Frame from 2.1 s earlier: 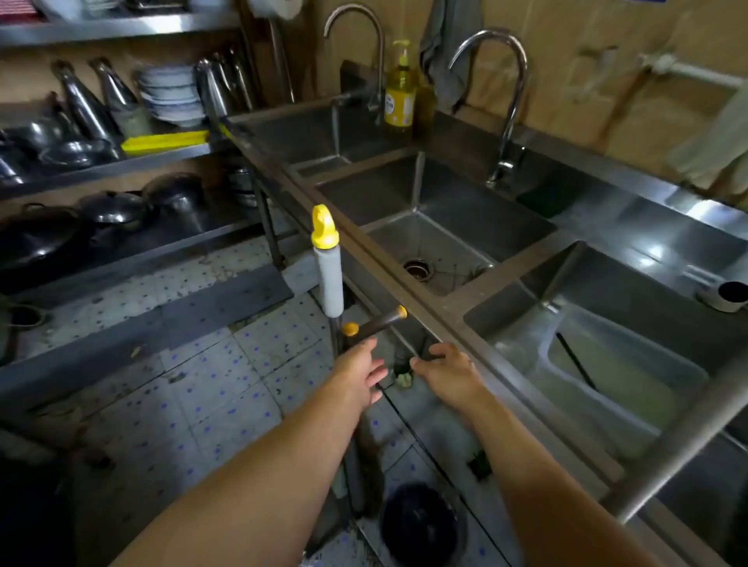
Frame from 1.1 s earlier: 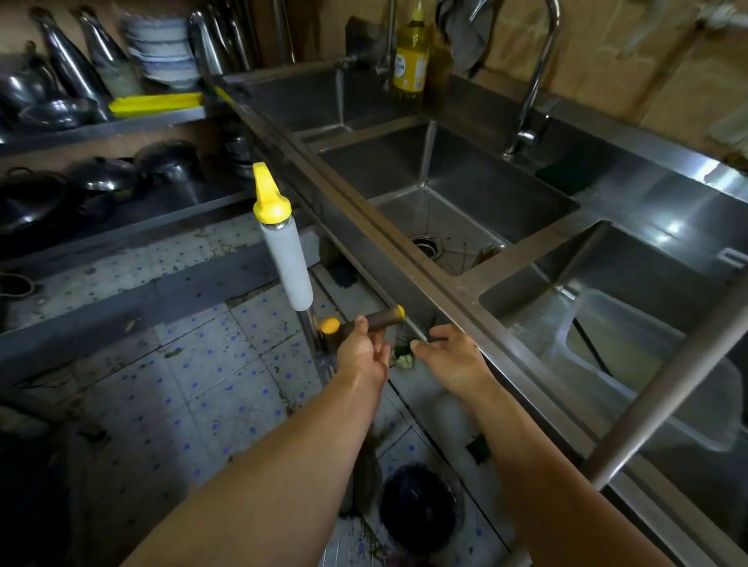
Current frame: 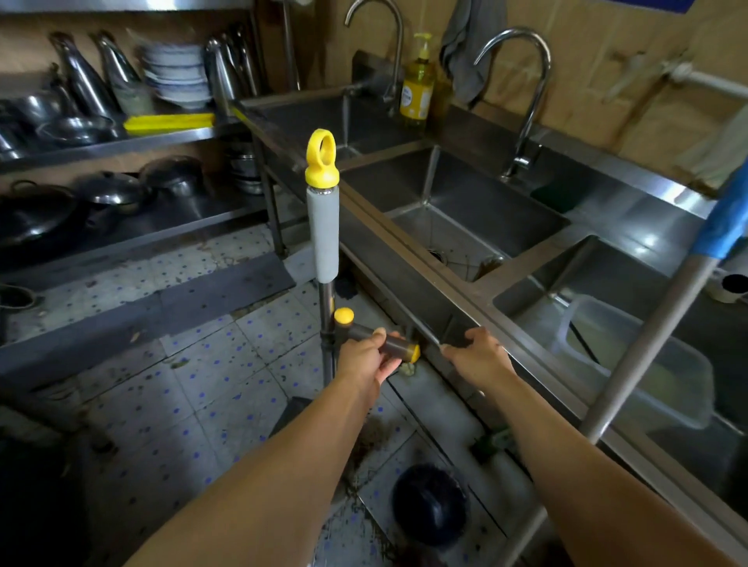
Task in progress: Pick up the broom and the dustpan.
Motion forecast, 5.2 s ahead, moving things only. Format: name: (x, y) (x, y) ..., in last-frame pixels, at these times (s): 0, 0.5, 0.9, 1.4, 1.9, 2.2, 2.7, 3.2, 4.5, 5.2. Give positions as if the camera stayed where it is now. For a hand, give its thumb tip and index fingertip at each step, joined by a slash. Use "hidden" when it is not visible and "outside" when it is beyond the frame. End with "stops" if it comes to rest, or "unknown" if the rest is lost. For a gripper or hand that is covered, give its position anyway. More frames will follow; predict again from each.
broom with grey grip and yellow loop: (326, 290) (358, 285) (388, 290) (412, 300) (454, 328) (475, 351) (473, 367) (471, 369) (450, 367) (442, 361)
long-handled grey dustpan: (337, 386) (371, 376) (390, 375) (407, 387) (446, 432) (465, 464) (464, 489) (461, 489) (438, 475) (425, 475)
mop with blue grip: (625, 374) (625, 374) (625, 374) (625, 374) outside outside outside outside outside outside
left hand: (388, 334)/(389, 334) (416, 328)/(417, 328) (439, 333)/(442, 334) (460, 345)/(466, 350) (506, 381)/(509, 389) (528, 410)/(532, 417) (533, 432)/(526, 436) (530, 435)/(524, 438) (510, 437)/(498, 437) (505, 434)/(489, 436)
right hand: (440, 342)/(463, 330) (488, 354)/(517, 333) (515, 374)/(538, 349) (586, 440)/(582, 416) (700, 528)/(690, 496) outside/(744, 541) outside outside outside outside

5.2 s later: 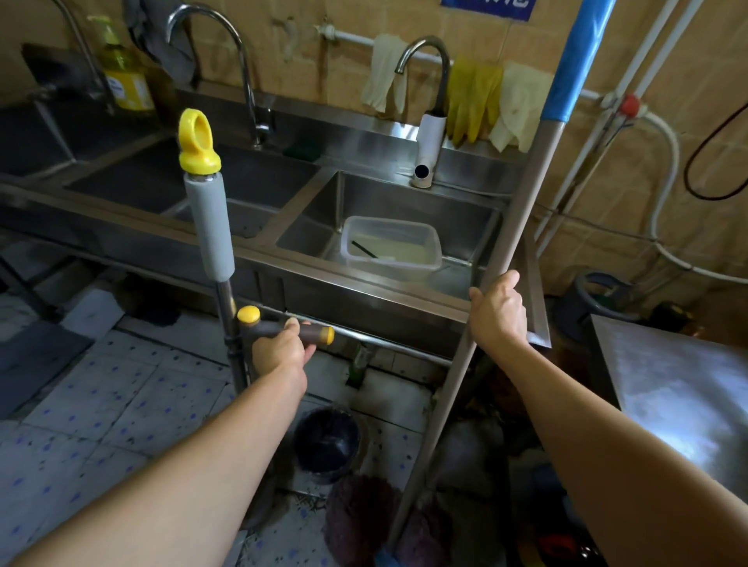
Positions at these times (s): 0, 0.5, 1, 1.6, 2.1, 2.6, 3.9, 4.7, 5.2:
broom with grey grip and yellow loop: (223, 290) (222, 296) (222, 295) (212, 295) (144, 285) (12, 286) outside outside outside
long-handled grey dustpan: (251, 380) (253, 379) (255, 376) (247, 381) (191, 389) (104, 476) outside outside outside
mop with blue grip: (489, 292) (483, 305) (479, 300) (477, 309) (464, 300) (464, 300) hidden hidden hidden
left hand: (296, 317)/(293, 329) (292, 319)/(289, 329) (293, 319)/(293, 326) (287, 318)/(285, 327) (235, 309)/(237, 321) (128, 319)/(130, 328) outside outside outside
right hand: (480, 287)/(494, 289) (478, 300)/(488, 303) (476, 300)/(486, 296) (474, 312)/(494, 297) (376, 304)/(401, 285) (195, 288)/(223, 262) outside outside outside

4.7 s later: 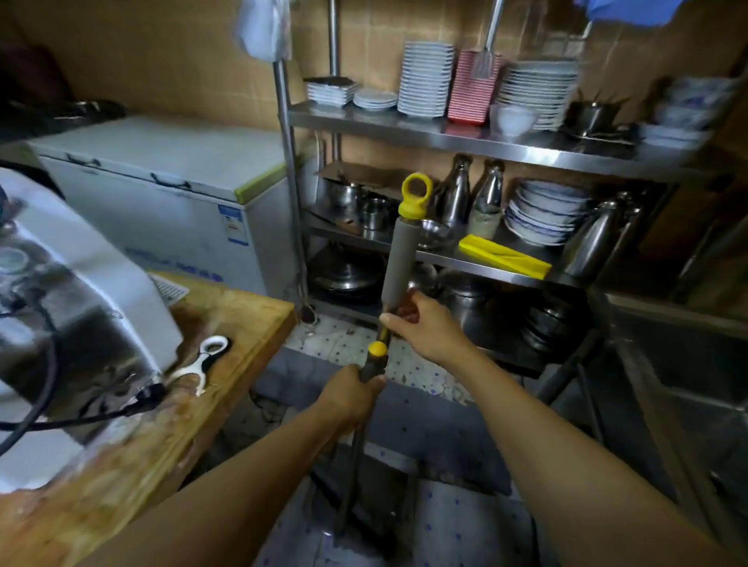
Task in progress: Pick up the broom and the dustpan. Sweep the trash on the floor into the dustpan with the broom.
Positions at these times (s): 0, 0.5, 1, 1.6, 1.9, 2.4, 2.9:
broom with grey grip and yellow loop: (387, 320) (379, 313) (373, 322) (352, 326) (350, 328) (368, 337) (380, 321)
long-handled grey dustpan: (356, 462) (368, 416) (366, 403) (352, 405) (349, 408) (346, 410) (357, 388)
left hand: (383, 370)/(374, 377) (371, 349)/(364, 357) (368, 348)/(359, 359) (346, 352)/(337, 360) (345, 350)/(335, 358) (339, 357)/(330, 363) (332, 324)/(329, 328)
right hand: (380, 313)/(389, 303) (369, 294)/(375, 292) (363, 305)/(372, 299) (342, 312)/(348, 300) (337, 309)/(347, 301) (356, 304)/(364, 291) (370, 323)/(371, 307)

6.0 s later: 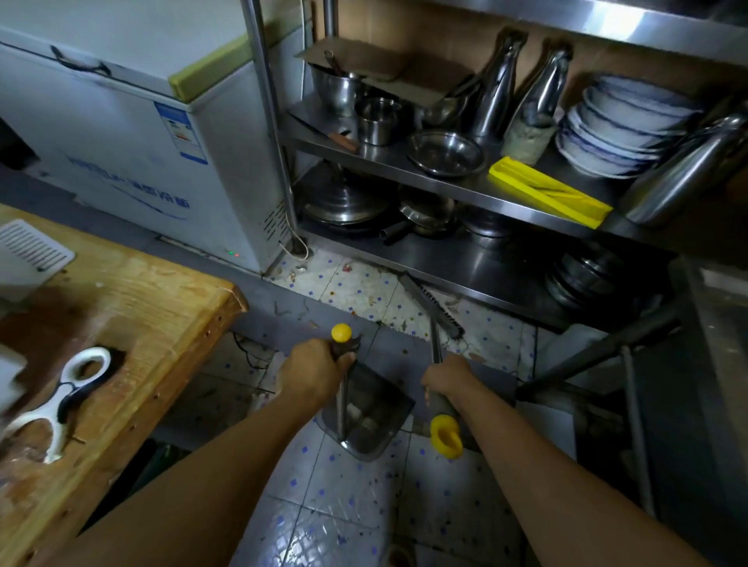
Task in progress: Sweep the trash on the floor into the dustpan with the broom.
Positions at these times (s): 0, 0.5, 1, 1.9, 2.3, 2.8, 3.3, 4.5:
broom with grey grip and yellow loop: (437, 348) hidden hidden (501, 285) (468, 273) (427, 267) (472, 269) (357, 247)
long-handled grey dustpan: (356, 407) (413, 355) (429, 294) (456, 248) (438, 248) (407, 250) (421, 245) (326, 226)
left hand: (351, 350)/(335, 364) (405, 297)/(388, 301) (428, 242)/(410, 245) (457, 207)/(439, 208) (440, 205)/(423, 209) (408, 205)/(392, 209) (416, 201)/(402, 207) (321, 182)/(307, 194)

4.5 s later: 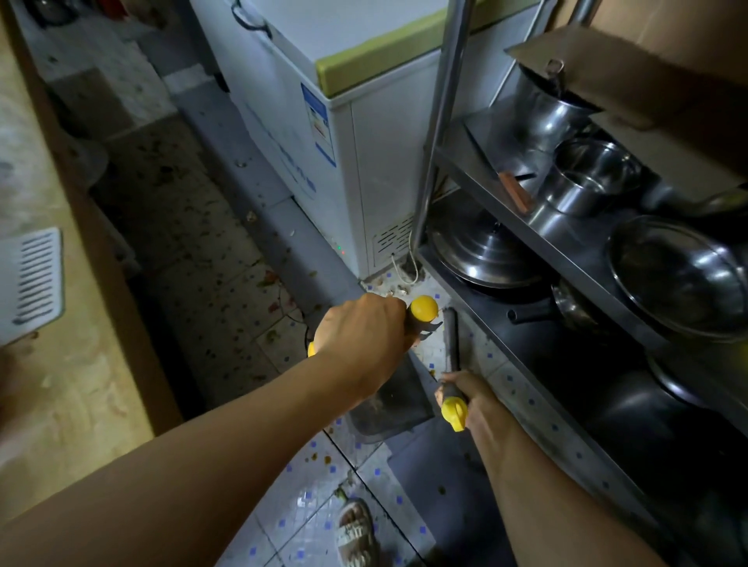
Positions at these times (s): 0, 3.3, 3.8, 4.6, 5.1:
broom with grey grip and yellow loop: (452, 368) hidden (427, 350) (410, 317) (406, 309)
long-handled grey dustpan: (392, 400) (330, 353) (326, 346) (335, 309) (317, 331)
left hand: (420, 321)/(393, 321) (350, 272)/(332, 272) (338, 266)/(319, 270) (330, 244)/(310, 250) (311, 255)/(290, 263)

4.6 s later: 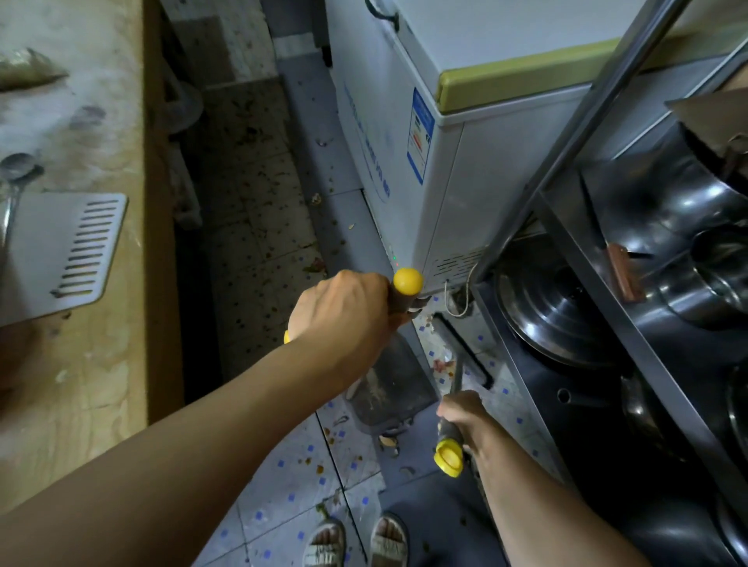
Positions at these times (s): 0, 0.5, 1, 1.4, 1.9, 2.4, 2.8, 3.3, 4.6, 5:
broom with grey grip and yellow loop: (457, 380) (455, 369) (442, 377) (470, 421) (459, 375) (475, 408) (503, 459) (525, 469) (489, 432) (491, 459)
long-handled grey dustpan: (388, 386) (361, 409) (365, 416) (367, 439) (374, 429) (402, 446) (407, 484) (430, 478) (452, 436) (443, 459)
small pile of trash scraps: (442, 367) (442, 367) (442, 367) (442, 367) (442, 367) (442, 367) (470, 440) (486, 445) (485, 400) (485, 485)
left hand: (404, 304)/(379, 305) (380, 315)/(352, 316) (383, 329)/(358, 323) (390, 342)/(363, 336) (400, 336)/(369, 336) (426, 349)/(394, 350) (439, 381)/(405, 379) (458, 373)/(432, 372) (479, 348)/(463, 338) (466, 361)/(440, 359)
right hand: (438, 403)/(439, 407) (440, 401)/(447, 398) (438, 397)/(450, 393) (466, 457)/(478, 458) (454, 404)/(463, 398) (469, 432)/(480, 433) (502, 499)/(511, 497) (506, 494)/(511, 504) (478, 455)/(483, 456) (502, 477)/(520, 479)

